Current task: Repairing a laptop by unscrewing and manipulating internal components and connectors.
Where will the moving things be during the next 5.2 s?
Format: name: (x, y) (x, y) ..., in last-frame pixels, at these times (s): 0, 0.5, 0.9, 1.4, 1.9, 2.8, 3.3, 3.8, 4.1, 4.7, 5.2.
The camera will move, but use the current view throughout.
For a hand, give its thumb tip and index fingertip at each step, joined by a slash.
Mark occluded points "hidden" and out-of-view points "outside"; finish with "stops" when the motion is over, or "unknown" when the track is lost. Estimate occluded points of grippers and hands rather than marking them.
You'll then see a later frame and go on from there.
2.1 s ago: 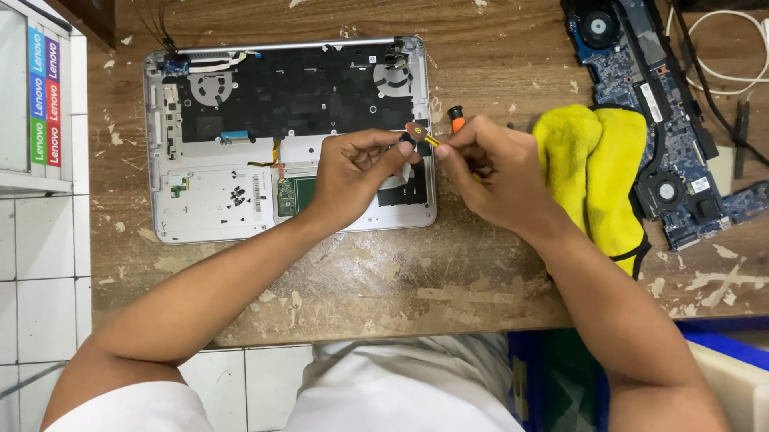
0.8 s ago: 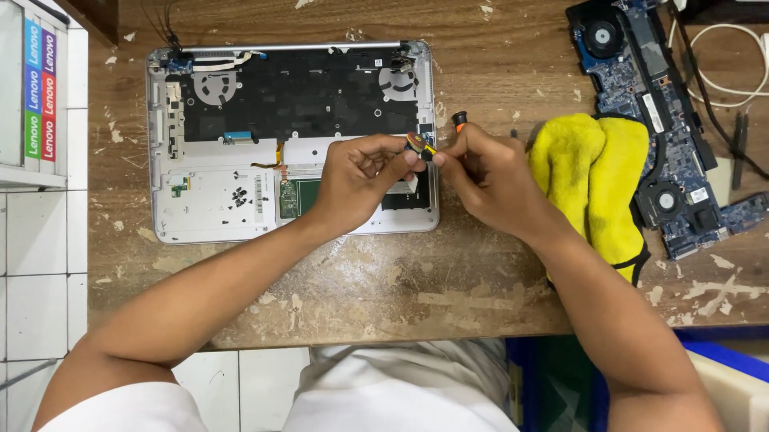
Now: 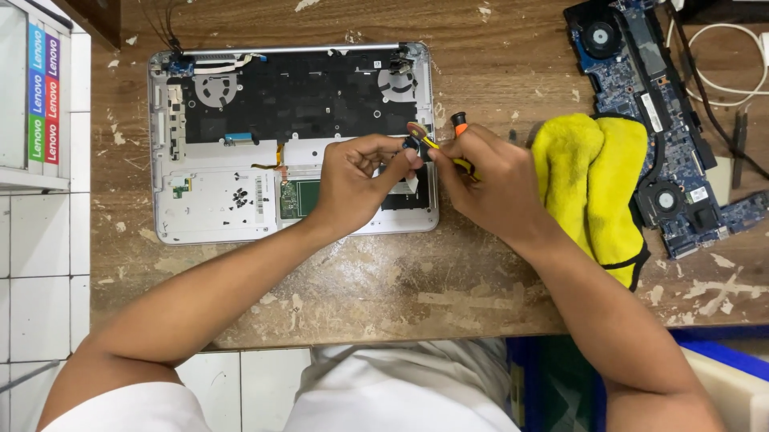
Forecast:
small yellow-handled brush: (430, 144) (431, 141) (432, 150) (438, 147) (432, 146) (448, 146) (439, 144) (442, 150) (446, 152) (443, 149) (464, 146)
small blue circuit board: (415, 146) (415, 147) (419, 152) (417, 151) (420, 152) (414, 138) (424, 151) (435, 164) (423, 154) (434, 160) (419, 142)
left hand: (416, 156)/(420, 145) (418, 156)/(422, 147) (421, 163)/(425, 154) (417, 161)/(424, 152) (421, 165)/(424, 153) (410, 149)/(415, 141) (425, 166)/(427, 161) (432, 178)/(436, 168) (426, 165)/(430, 154) (433, 173)/(436, 159) (415, 155)/(422, 139)
right hand: (432, 151)/(443, 160) (437, 149)/(450, 158) (436, 156)/(452, 162) (442, 153)/(460, 159) (437, 158)/(451, 163) (453, 152)/(450, 145) (444, 154)/(445, 150) (449, 156)/(447, 154) (449, 161)/(452, 159) (449, 158)/(452, 160) (463, 153)/(472, 154)

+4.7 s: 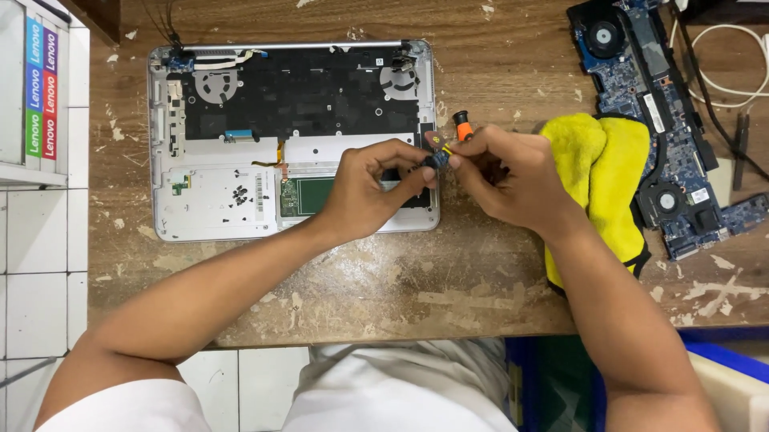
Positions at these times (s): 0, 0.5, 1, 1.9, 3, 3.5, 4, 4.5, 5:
small yellow-handled brush: (446, 149) (466, 146) (454, 140) (453, 162) (448, 179) (459, 159) (442, 176) (457, 163) (443, 158)
small blue circuit board: (436, 160) (422, 141) (423, 150) (432, 161) (435, 166) (432, 163) (433, 165) (430, 155) (429, 146)
left hand: (435, 172)/(439, 159) (417, 155)/(425, 138) (419, 158)/(429, 141) (416, 162)/(436, 156) (422, 160)/(441, 157) (420, 160)/(438, 158) (420, 159)/(438, 156) (421, 158)/(438, 147) (423, 162)/(427, 145)
right hand: (452, 158)/(454, 159) (466, 153)/(474, 154) (467, 136)/(467, 145) (457, 152)/(458, 158) (454, 172)/(462, 177) (469, 154)/(476, 162) (451, 167)/(460, 179) (464, 166)/(466, 163) (451, 168)/(451, 168)

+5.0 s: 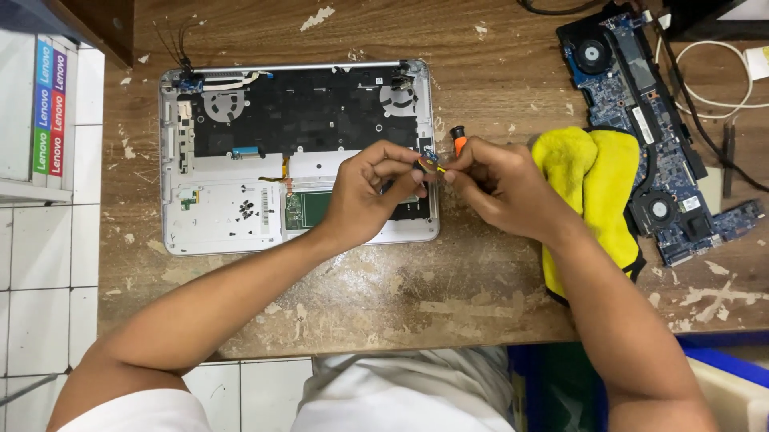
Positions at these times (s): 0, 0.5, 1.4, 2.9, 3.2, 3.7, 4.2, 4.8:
small yellow-handled brush: (441, 170) (440, 171) (433, 165) (454, 162) (451, 174) (444, 186) (449, 168) (439, 172)
right hand: (449, 180)/(449, 180) (446, 179)/(448, 179) (442, 173)/(447, 177) (467, 160)/(468, 166) (459, 170)/(457, 173) (453, 183)/(455, 184) (457, 169)/(460, 168) (445, 174)/(447, 172)

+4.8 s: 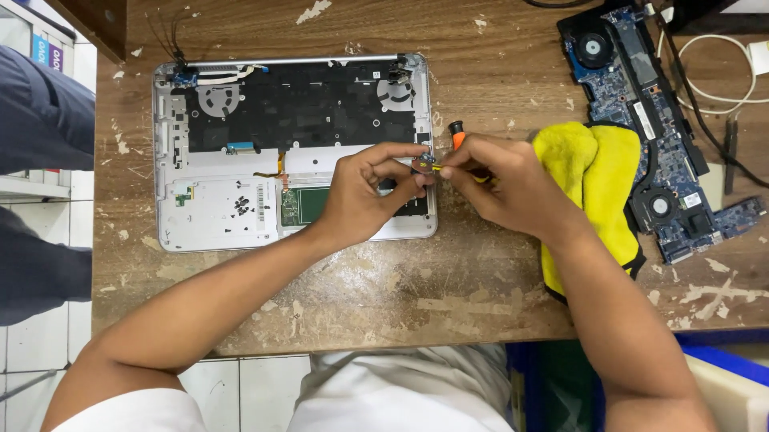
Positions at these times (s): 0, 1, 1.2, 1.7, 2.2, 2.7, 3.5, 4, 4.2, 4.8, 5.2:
small yellow-handled brush: (436, 168) (459, 154) (445, 156) (441, 165) (434, 162) (441, 154) (447, 161) (453, 154) (448, 164) (439, 165) (441, 160)
right hand: (442, 170)/(444, 168) (465, 153)/(471, 158) (456, 158)/(463, 161) (453, 164)/(461, 171) (440, 166)/(448, 173) (449, 157)/(455, 166) (457, 167)/(459, 172) (462, 161)/(466, 161) (456, 169)/(463, 171) (447, 169)/(458, 171) (448, 160)/(460, 166)

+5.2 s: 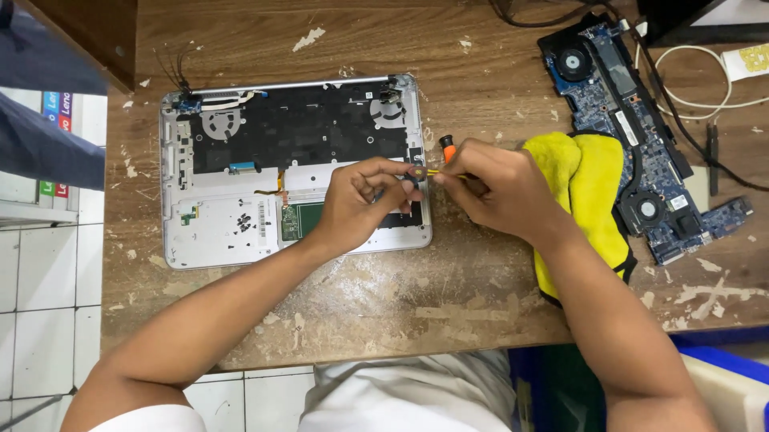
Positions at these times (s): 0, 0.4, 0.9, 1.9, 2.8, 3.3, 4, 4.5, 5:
small yellow-handled brush: (431, 173) (451, 157) (441, 187) (438, 185) (433, 170) (441, 158) (432, 177) (435, 174) (426, 179)
left hand: (413, 188)/(419, 171) (410, 190)/(420, 173) (415, 196)/(425, 180) (415, 195)/(428, 179) (416, 193)/(418, 183) (415, 201)/(419, 192) (410, 190)/(419, 182) stops
right hand: (438, 173)/(449, 178) (454, 158)/(467, 167) (441, 187)/(457, 190) (439, 181)/(454, 186) (441, 175)/(446, 177) (448, 164)/(455, 167) (438, 178)/(445, 179) (443, 174)/(450, 181) (433, 186)/(436, 183)

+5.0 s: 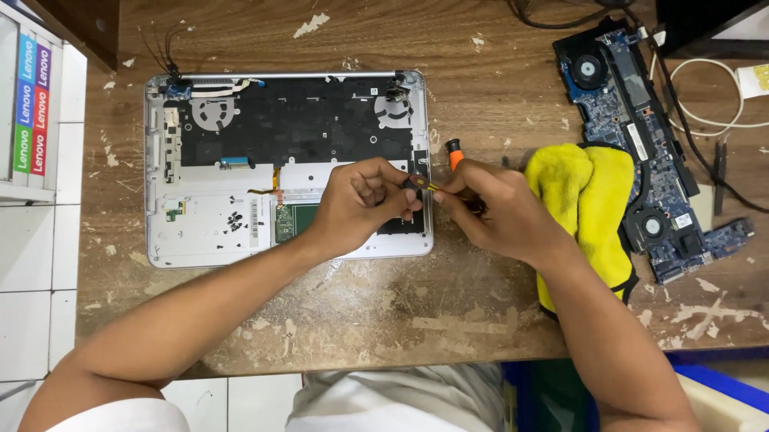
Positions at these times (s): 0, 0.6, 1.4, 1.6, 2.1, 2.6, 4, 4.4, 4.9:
small blue circuit board: (412, 186) (418, 191) (418, 187) (418, 190) (414, 188) (413, 177) (415, 174) (414, 175) (407, 170)
left hand: (414, 196)/(420, 187) (419, 202)/(423, 193) (417, 199)/(422, 184) (417, 203)/(422, 189) (415, 197)/(419, 187) (410, 188)/(416, 177) (415, 192)/(418, 176) (415, 192)/(418, 175) (411, 189)/(412, 173)

